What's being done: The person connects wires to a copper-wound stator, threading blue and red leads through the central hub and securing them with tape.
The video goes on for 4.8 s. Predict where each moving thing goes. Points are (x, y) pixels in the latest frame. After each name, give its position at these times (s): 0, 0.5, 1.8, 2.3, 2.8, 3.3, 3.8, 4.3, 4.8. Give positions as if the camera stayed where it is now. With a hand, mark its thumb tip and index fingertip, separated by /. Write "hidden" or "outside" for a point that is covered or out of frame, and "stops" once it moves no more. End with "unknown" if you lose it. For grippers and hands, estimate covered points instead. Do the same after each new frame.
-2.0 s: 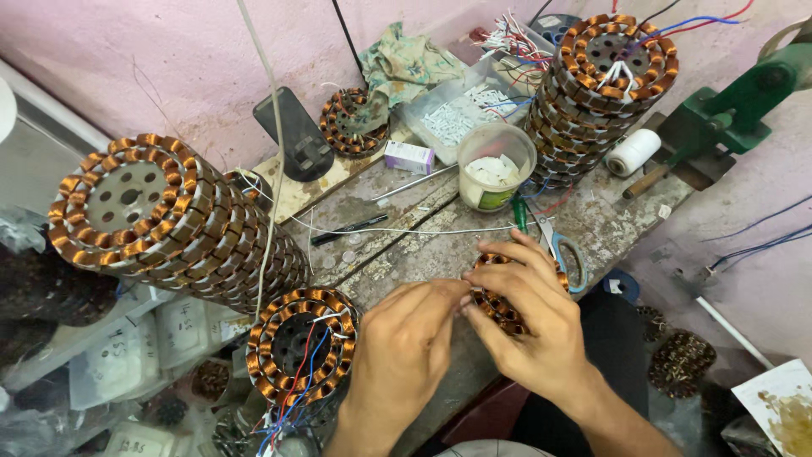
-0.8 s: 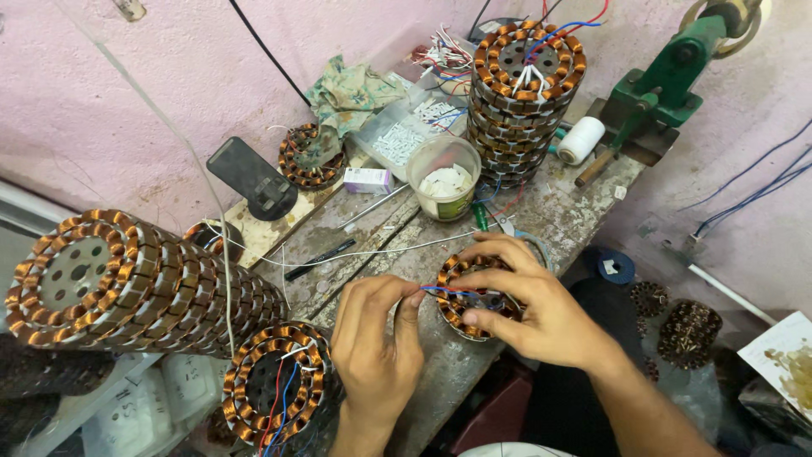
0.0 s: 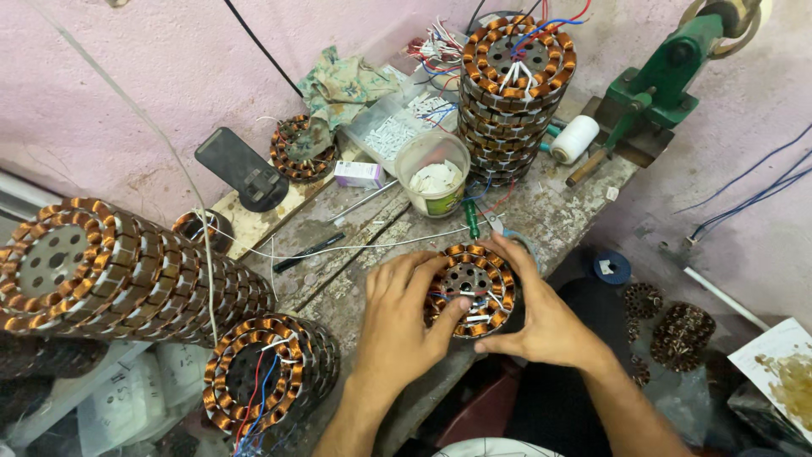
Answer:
copper-wound stator: (469, 291) (464, 304) (457, 301) (458, 302) (458, 297) stops
blue, red and black lead wires: (394, 287) (370, 285) (381, 295) (380, 292) (365, 290) (359, 291) (359, 292) (372, 281) (377, 275)
left hand: (457, 301)/(442, 264) (445, 312)/(447, 296) (460, 317)/(459, 310) (455, 330)/(471, 315) (445, 330)/(450, 314) (439, 325)/(447, 308) (433, 327)/(434, 315) (439, 329)/(444, 315) (441, 324)/(438, 319)
right hand: (480, 352)/(499, 232) (452, 356)/(495, 286) (478, 324)/(475, 309) (481, 320)/(478, 294) (477, 329)/(477, 316) (468, 326)/(466, 314) stops

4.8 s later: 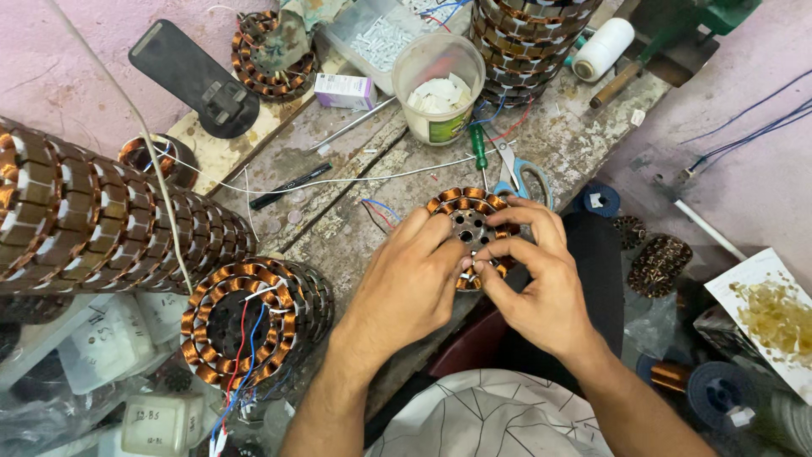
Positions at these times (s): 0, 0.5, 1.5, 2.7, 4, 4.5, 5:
blue, red and black lead wires: (382, 212) (384, 210) (373, 216) (419, 224) (381, 199) (379, 197) (456, 257)
left hand: (458, 269)/(454, 264) (464, 271)/(469, 256) (453, 284)/(452, 275) (447, 287)/(448, 277) (452, 278)/(464, 258) (474, 274)/(461, 259) (445, 263)/(445, 249)
right hand: (482, 270)/(482, 258) (498, 272)/(496, 253) (477, 284)/(480, 270) (471, 282)/(478, 275) (494, 274)/(490, 258) (493, 269)/(487, 254) (485, 274)/(481, 260)

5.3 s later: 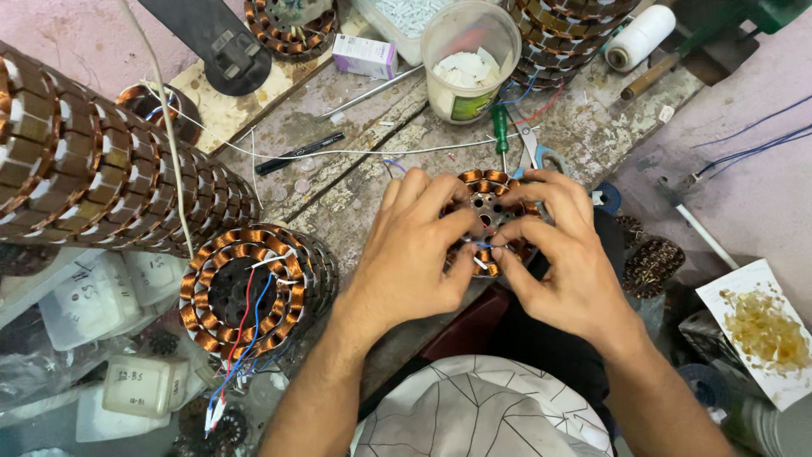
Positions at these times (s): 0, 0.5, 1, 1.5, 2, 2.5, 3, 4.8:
copper-wound stator: (486, 221) (489, 222) (490, 221) (494, 222) (492, 230) (502, 234) (516, 212) (516, 212)
blue, red and black lead wires: (472, 241) (402, 170) (408, 176) (407, 167) (464, 202) (482, 214) (575, 168) hidden
left hand: (466, 251)/(470, 232) (465, 250)/(477, 240) (475, 252)/(482, 239) (491, 251)/(486, 244) (456, 200)/(409, 221) (476, 206)/(432, 190) (570, 185)/(578, 151) unknown
right hand: (501, 255)/(504, 245) (499, 254)/(504, 242) (506, 255)/(508, 237) (517, 238)/(522, 214) (465, 170)/(451, 131) (468, 159)/(457, 139) (591, 176)/(591, 151) outside

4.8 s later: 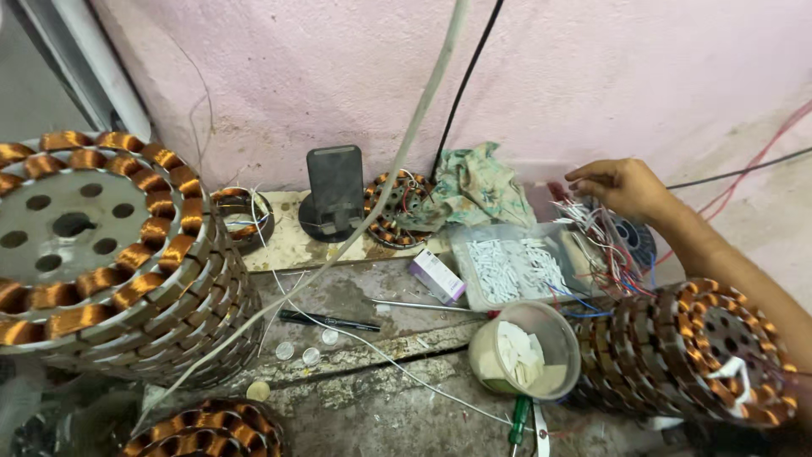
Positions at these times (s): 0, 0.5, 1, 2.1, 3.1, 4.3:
small red sleeve: hidden hidden (588, 173) outside outside outside
right hand: (580, 192)/(571, 181) (566, 210)/(558, 196) (593, 181)/(593, 170) outside outside outside

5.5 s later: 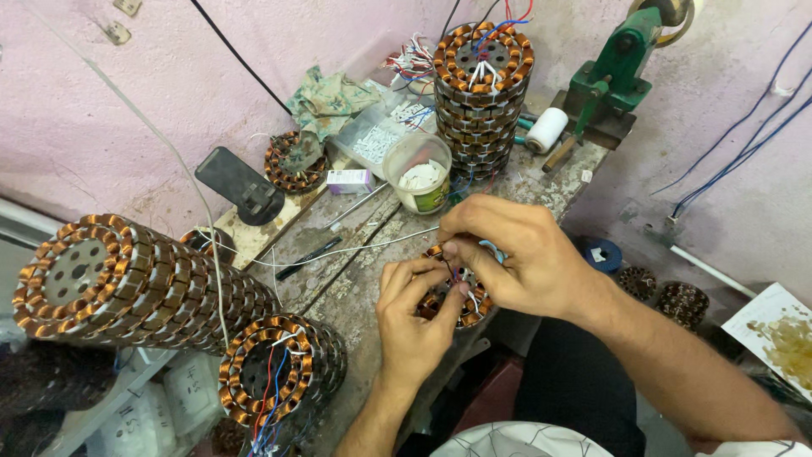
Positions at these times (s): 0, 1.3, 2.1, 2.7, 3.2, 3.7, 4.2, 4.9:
blue, red and black lead wires: (454, 269) (479, 270) (477, 258) (476, 269) stops
left hand: (465, 289)/(451, 274) (459, 305)/(456, 292) (461, 301)/(459, 290) stops
right hand: (456, 249)/(448, 234) (522, 288)/(504, 243) (488, 284)/(483, 274) (478, 302)/(469, 290) (482, 289)/(484, 283) (479, 292)/(482, 283) (476, 290)/(480, 279) (475, 289)/(481, 272)

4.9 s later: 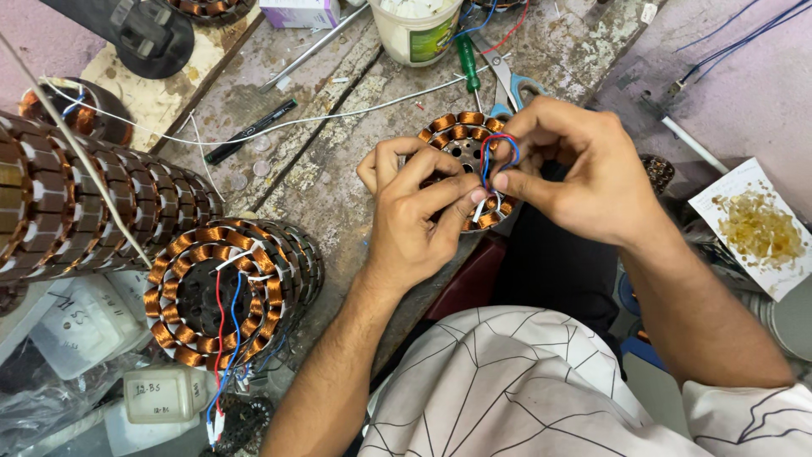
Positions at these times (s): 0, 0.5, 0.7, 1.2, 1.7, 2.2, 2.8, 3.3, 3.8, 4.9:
blue, red and black lead wires: (499, 151) (504, 157) (486, 155) (471, 161) (486, 201) (509, 238) (512, 246) (508, 244) (491, 253) (504, 236)
left hand: (484, 196)/(478, 186) (481, 196)/(477, 183) (482, 199)/(478, 186) (485, 203)/(476, 187) (479, 207)/(476, 184) (481, 208)/(481, 185) (483, 214)/(486, 191) (483, 210)/(493, 188) stops
right hand: (495, 180)/(507, 158) (514, 190)/(506, 171) (493, 188)/(489, 167) (497, 219)/(492, 188) (511, 253)/(523, 220) (535, 300)/(546, 259) (522, 242)/(541, 219) (525, 251)/(540, 216) (503, 247)/(508, 221) (524, 277)/(544, 244)

